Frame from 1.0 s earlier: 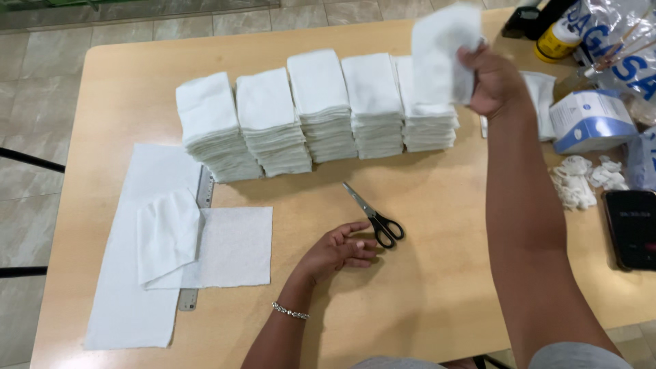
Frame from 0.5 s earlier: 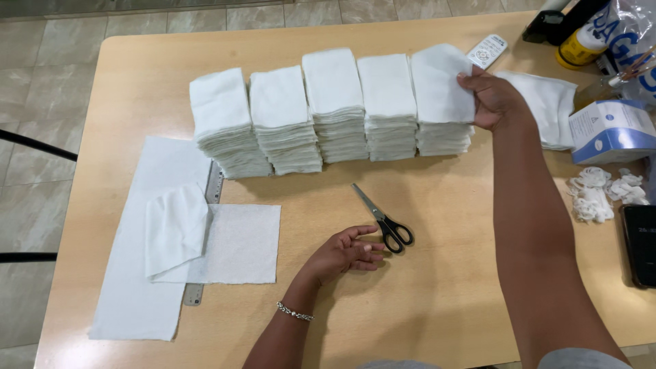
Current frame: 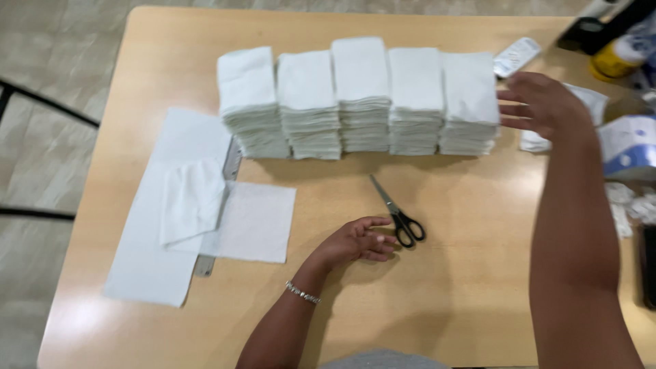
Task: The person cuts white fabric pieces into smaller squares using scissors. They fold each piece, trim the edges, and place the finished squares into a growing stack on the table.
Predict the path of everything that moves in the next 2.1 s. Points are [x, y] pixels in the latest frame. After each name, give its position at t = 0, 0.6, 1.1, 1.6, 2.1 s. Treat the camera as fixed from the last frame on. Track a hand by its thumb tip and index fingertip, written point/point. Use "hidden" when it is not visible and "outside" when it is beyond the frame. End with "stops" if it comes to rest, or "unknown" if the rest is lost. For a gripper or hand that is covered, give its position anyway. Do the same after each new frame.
partly folded white gauze strip: [223, 215] [217, 221] [280, 240] [311, 248] [376, 279]
long flat white cloth: [161, 207] [161, 207] [161, 207] [225, 222] [174, 226]
black-handled scissors: [398, 213] [387, 213] [419, 214] [427, 217] [427, 217]
left hand: [383, 240]/[391, 223] [310, 217]/[300, 200] [344, 273]/[339, 265] [271, 253]/[233, 229] [266, 240]/[240, 211]
right hand: [509, 81]/[510, 82] [393, 235]/[393, 219] [424, 234]/[428, 217] [359, 290]/[355, 275] [411, 300]/[429, 300]

